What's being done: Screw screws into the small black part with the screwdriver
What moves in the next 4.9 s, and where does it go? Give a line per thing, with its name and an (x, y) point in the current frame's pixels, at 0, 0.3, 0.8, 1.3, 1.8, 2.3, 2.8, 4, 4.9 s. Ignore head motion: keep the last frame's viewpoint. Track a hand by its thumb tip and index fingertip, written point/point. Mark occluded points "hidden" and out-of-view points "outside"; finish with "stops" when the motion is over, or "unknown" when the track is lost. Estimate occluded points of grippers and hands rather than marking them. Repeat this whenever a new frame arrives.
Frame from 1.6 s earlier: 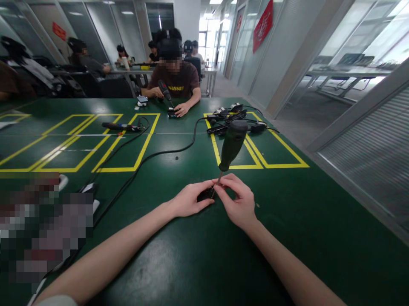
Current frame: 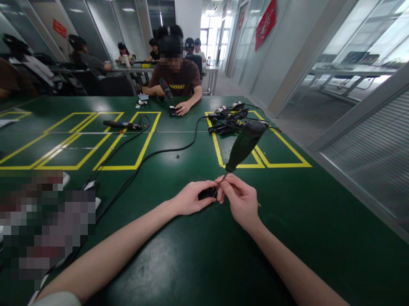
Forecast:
dark green and black screwdriver: (237, 156) (239, 157) (239, 158) (240, 156) (244, 161) (243, 160) (243, 158) stops
left hand: (217, 200)/(221, 192) (216, 200)/(221, 192) (216, 201)/(221, 194) (216, 201)/(221, 193) (215, 200)/(222, 187) (215, 200)/(223, 189) (214, 200)/(217, 184) (213, 199)/(215, 190) (216, 200)/(210, 193)

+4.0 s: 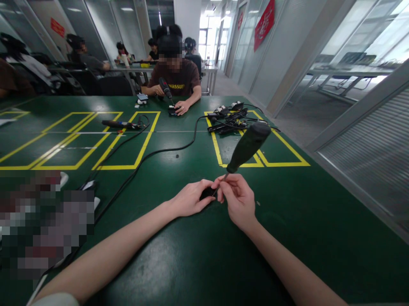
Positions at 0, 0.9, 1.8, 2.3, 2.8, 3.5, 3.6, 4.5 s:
dark green and black screwdriver: (240, 158) (239, 155) (232, 153) (245, 161) (234, 155) (233, 154) (236, 154) (233, 153)
right hand: (221, 181)/(219, 181) (218, 182)/(219, 179) (219, 182)/(213, 177) (214, 183)/(220, 187) (215, 185)/(217, 180) (215, 187)/(214, 181) (214, 185)/(213, 181) (214, 182)/(213, 177)

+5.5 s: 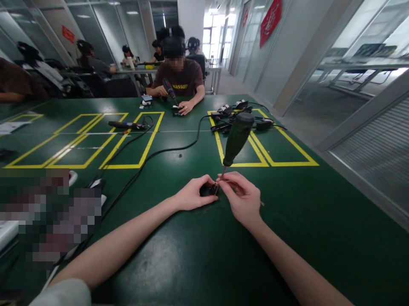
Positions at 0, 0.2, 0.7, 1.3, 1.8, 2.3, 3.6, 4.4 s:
dark green and black screwdriver: (233, 150) (233, 150) (235, 152) (232, 152) (236, 152) (244, 154) (237, 159) (234, 151)

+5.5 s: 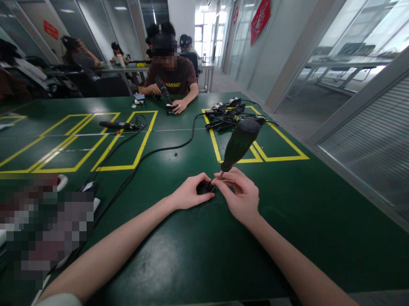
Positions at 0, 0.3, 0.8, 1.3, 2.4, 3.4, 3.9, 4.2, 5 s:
dark green and black screwdriver: (233, 155) (237, 151) (234, 148) (231, 150) (231, 154) (230, 148) (231, 151) (232, 146) (228, 147)
right hand: (215, 180)/(214, 180) (219, 179)/(214, 172) (220, 178)/(216, 170) (218, 179)/(214, 174) (215, 180)/(214, 181) (217, 178)/(217, 170) (215, 180)/(216, 179) (217, 178)/(216, 175) (219, 178)/(217, 174)

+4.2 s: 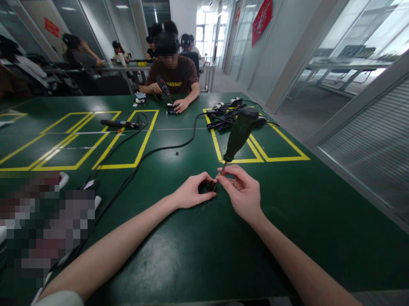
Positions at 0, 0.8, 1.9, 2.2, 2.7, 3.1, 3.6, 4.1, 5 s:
left hand: (216, 195)/(212, 187) (216, 195)/(211, 187) (216, 195)/(211, 187) (216, 195)/(211, 187) (215, 195)/(211, 187) (216, 195)/(212, 186) (215, 195)/(210, 187) (216, 195)/(214, 185) (216, 197)/(219, 174)

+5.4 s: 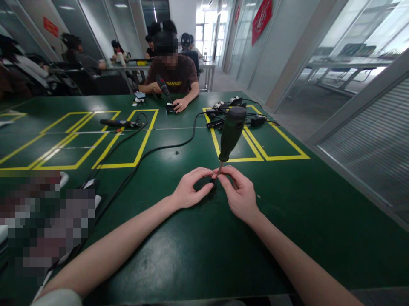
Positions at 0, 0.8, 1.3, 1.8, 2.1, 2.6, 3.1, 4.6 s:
dark green and black screwdriver: (228, 144) (229, 145) (237, 144) (237, 147) (239, 145) (236, 147) (237, 143) (234, 146)
left hand: (212, 185)/(216, 176) (220, 183)/(221, 182) (222, 192)/(222, 172) (216, 198)/(218, 186) stops

